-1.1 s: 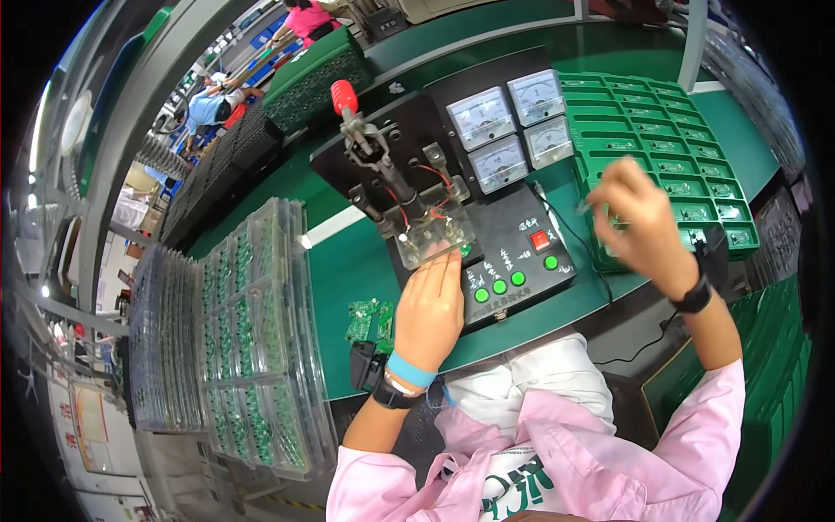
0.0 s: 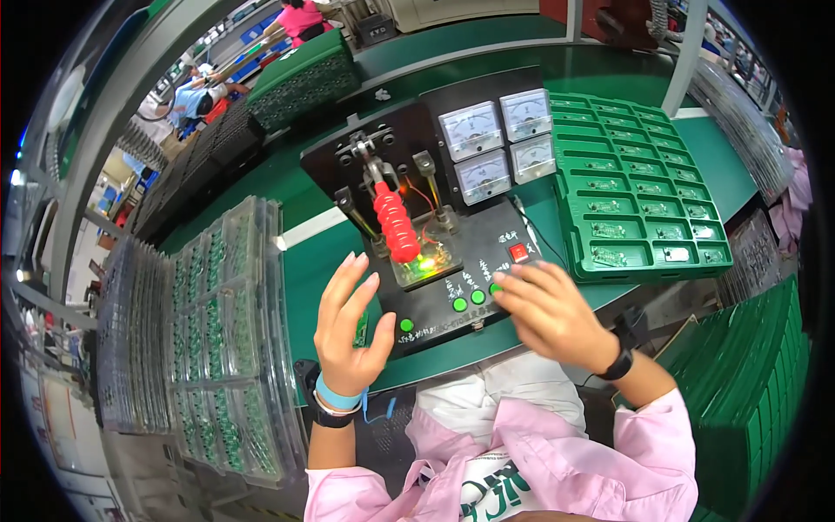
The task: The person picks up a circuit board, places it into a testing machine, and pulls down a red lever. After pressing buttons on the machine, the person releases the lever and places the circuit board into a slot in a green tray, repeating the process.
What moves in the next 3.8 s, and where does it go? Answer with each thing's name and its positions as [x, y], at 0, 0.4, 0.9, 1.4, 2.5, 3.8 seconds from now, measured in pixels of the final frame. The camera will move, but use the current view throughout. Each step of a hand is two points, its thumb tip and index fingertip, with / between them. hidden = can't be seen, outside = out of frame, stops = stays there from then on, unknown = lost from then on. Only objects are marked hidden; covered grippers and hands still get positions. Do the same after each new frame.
red-handled clamp lever: [395, 222] [395, 222] [395, 222] [340, 94] [328, 104] [328, 104]
small green circuit board: [424, 268] [424, 268] [424, 268] [424, 268] [581, 123] hidden
small green circuit board: hidden hidden hidden [353, 321] [387, 300] [426, 265]
left hand: [396, 315]/[384, 282] [388, 325]/[382, 296] [406, 326]/[391, 257] [370, 323]/[350, 300] [368, 308]/[368, 293] [391, 314]/[382, 289]
right hand: [524, 312]/[502, 294] [489, 339]/[474, 309] [486, 328]/[473, 302] [369, 184]/[338, 138] [586, 115]/[586, 111] [490, 338]/[480, 313]

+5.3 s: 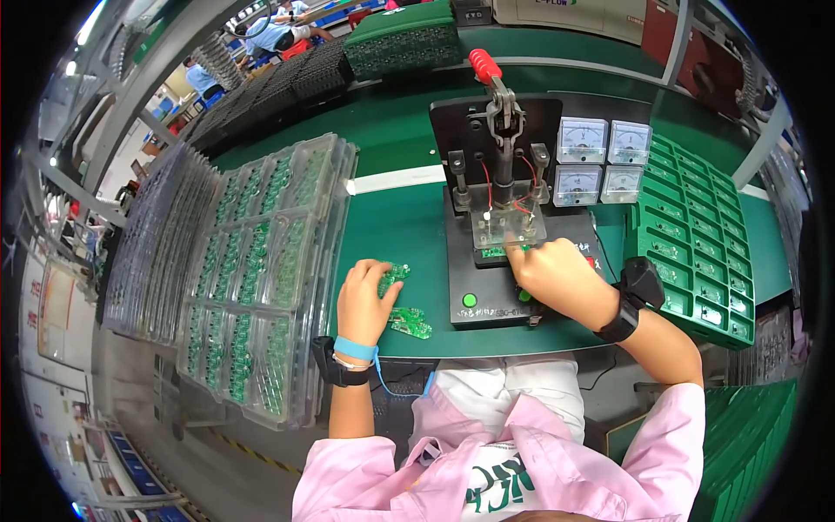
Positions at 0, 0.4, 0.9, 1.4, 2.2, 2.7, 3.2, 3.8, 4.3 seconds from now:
red-handled clamp lever: [484, 67] [484, 67] [484, 67] [491, 41] [541, 73] stops
small green circuit board: [505, 252] [641, 177] hidden hidden hidden hidden hidden hidden hidden
small green circuit board: [386, 281] [367, 278] [503, 243] [507, 251] stops
left hand: [395, 282]/[386, 267] [365, 277]/[366, 268] [509, 277]/[516, 249] [531, 313]/[523, 266] [452, 287]/[449, 258] [457, 300]/[467, 234] [460, 307]/[455, 266] [583, 485]/[598, 495] [579, 500]/outside
right hand: [524, 263]/[522, 250] [639, 189]/[639, 182] [670, 155]/[671, 153] [490, 107]/[494, 44] [530, 336]/[532, 307] [515, 304]/[515, 283] [650, 284]/[674, 243] [714, 498]/[707, 509] unknown

